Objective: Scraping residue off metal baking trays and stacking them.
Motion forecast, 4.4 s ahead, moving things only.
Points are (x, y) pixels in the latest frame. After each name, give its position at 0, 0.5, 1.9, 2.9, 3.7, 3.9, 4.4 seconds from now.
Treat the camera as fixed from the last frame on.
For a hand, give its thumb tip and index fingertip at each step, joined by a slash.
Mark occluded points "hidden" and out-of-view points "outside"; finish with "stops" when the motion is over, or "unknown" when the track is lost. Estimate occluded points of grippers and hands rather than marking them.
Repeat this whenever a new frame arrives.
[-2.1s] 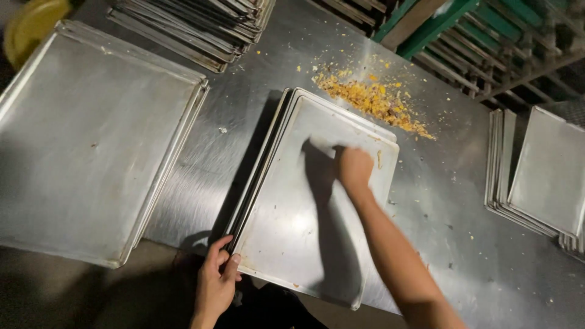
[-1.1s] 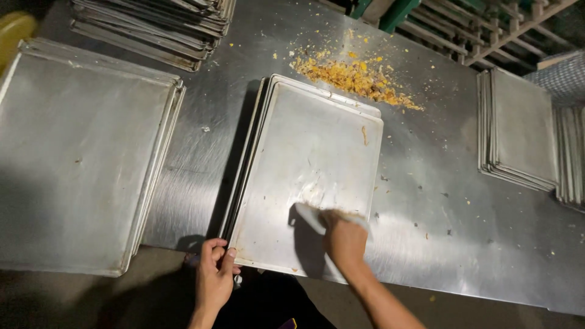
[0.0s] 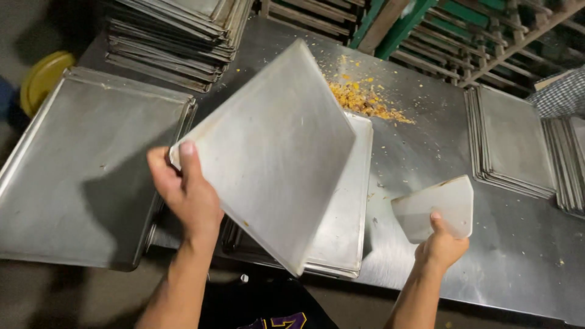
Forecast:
white plastic scraper: (435, 209) (404, 168) (374, 219) (295, 168) (342, 225) (326, 267) (337, 144)
metal baking tray: (270, 155) (375, 109) (100, 150) stops
left hand: (194, 152)/(190, 161) (362, 205)/(355, 205) (25, 226)/(3, 233) (253, 237)/(242, 221) stops
right hand: (433, 213)/(449, 204) (384, 150)/(401, 138) (372, 235)/(376, 220) (305, 172)/(297, 166) (345, 229)/(332, 208) (343, 282)/(320, 258) (346, 147)/(341, 145)

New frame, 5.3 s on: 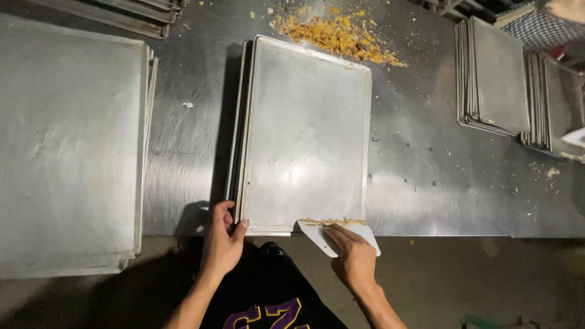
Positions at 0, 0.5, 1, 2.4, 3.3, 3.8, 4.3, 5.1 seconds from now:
white plastic scraper: (336, 235) (335, 105) (300, 105) (362, 60) (374, 155) (413, 83) (426, 184) (295, 209)
metal baking tray: (306, 137) (306, 137) (306, 137) (287, 153) (296, 111) (435, 62) (85, 206) (54, 134)
left hand: (248, 222)/(233, 204) (243, 223)/(230, 207) (240, 221)/(224, 216) (222, 227)/(213, 231) (223, 119)/(222, 133) (395, 191)/(374, 201) outside (128, 201)/(118, 196)
right hand: (345, 249)/(327, 229) (344, 108)/(336, 99) (311, 104)/(302, 99) (362, 67)/(368, 62) (397, 157)/(391, 142) (398, 101)/(411, 91) (428, 184)/(447, 178) (315, 223)/(294, 204)

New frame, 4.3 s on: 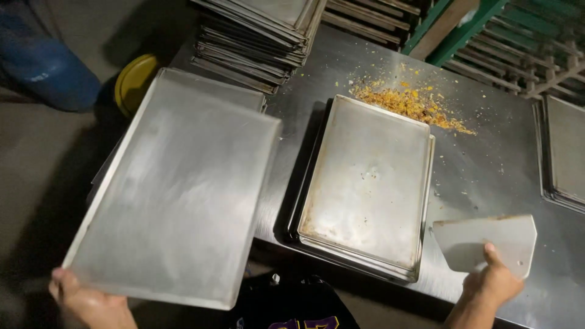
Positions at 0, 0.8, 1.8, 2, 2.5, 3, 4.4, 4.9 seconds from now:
white plastic scraper: (484, 243) (342, 240) (372, 87) (369, 103) (369, 259) (362, 202) (351, 212) (423, 68)
metal baking tray: (178, 201) (172, 146) stops
left hand: (60, 273)/(65, 273) (208, 204)/(203, 198) (293, 227)/(291, 206) (294, 228)/(292, 206) (295, 231)/(292, 209) (294, 230)/(291, 209) (294, 233)/(292, 213) (287, 233)/(283, 223)
right hand: (487, 243)/(511, 241) (360, 258)/(342, 235) (366, 95)/(372, 95) (366, 112)/(369, 106) (392, 273)/(370, 250) (377, 202)/(367, 195) (363, 217)/(353, 206) (422, 90)/(426, 80)

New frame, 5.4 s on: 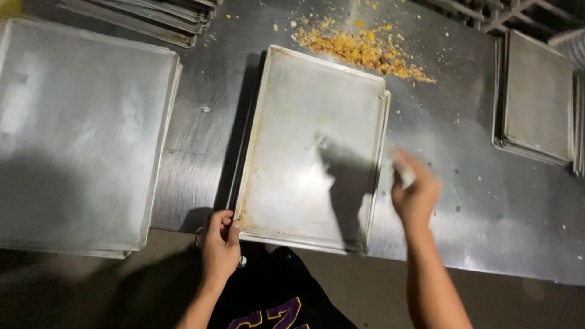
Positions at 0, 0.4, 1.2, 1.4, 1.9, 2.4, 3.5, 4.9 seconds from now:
white plastic scraper: (402, 169) (326, 227) (412, 76) (455, 158) (372, 93) (434, 196) (290, 237) (314, 123)
metal baking tray: (309, 146) (309, 146) (304, 152) (297, 137) (332, 82) (60, 237) (50, 138) (50, 138)
left hand: (238, 224)/(232, 216) (239, 225)/(233, 216) (226, 216)/(222, 213) (204, 175)/(200, 172) (251, 213)/(229, 224) outside (224, 225)/(214, 207) (240, 221)/(230, 206)
right hand: (399, 173)/(396, 158) (327, 232)/(316, 216) (410, 82)/(422, 74) (457, 160)/(473, 150) (385, 115)/(398, 108) (428, 196)/(447, 186) (314, 252)/(283, 234) (328, 135)/(322, 121)

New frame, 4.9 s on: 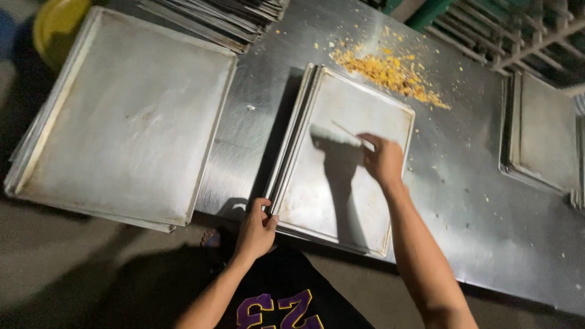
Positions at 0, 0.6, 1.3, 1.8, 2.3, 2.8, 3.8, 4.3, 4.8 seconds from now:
white plastic scraper: (352, 137) (351, 253) (382, 95) (440, 116) (482, 198) (403, 124) (400, 206) (364, 186) (309, 240)
metal baking tray: (346, 160) (346, 160) (346, 160) (339, 163) (326, 145) (272, 90) (131, 121) (116, 121) (116, 121)
left hand: (277, 218)/(268, 203) (276, 227)/(267, 211) (272, 218)/(261, 217) (271, 218)/(270, 226) (257, 132)/(253, 142) (151, 133)/(144, 148) (25, 177)/(24, 185) (29, 176)/outside (266, 221)/(260, 208)
right hand: (364, 149)/(360, 136) (361, 263)/(349, 241) (396, 95)/(395, 92) (437, 124)/(450, 114) (477, 200)/(491, 195) (399, 130)/(412, 123) (398, 207)/(409, 201) (365, 199)/(369, 184) (327, 255)/(302, 234)

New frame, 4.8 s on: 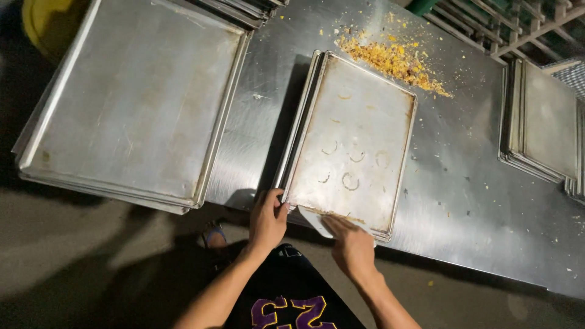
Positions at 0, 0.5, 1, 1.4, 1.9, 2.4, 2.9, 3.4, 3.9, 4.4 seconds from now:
white plastic scraper: (329, 223) (336, 138) (329, 231) (340, 128) (358, 87) (338, 187) (366, 66) (377, 125) (364, 230) (392, 89)
left hand: (288, 204)/(281, 191) (286, 207)/(281, 194) (290, 202)/(283, 192) (292, 198)/(284, 186) (293, 194)/(284, 181) (305, 168)/(298, 149) (303, 168)/(297, 148) (305, 164)/(289, 142) (308, 168)/(291, 145) (303, 169)/(284, 143)
right hand: (347, 237)/(323, 217) (344, 146)/(333, 134) (335, 241)/(323, 221) (351, 132)/(347, 132) (364, 92)/(368, 89) (346, 194)/(335, 179) (375, 69)/(375, 67) (386, 137)/(379, 125) (371, 241)/(362, 220) (398, 89)/(399, 91)

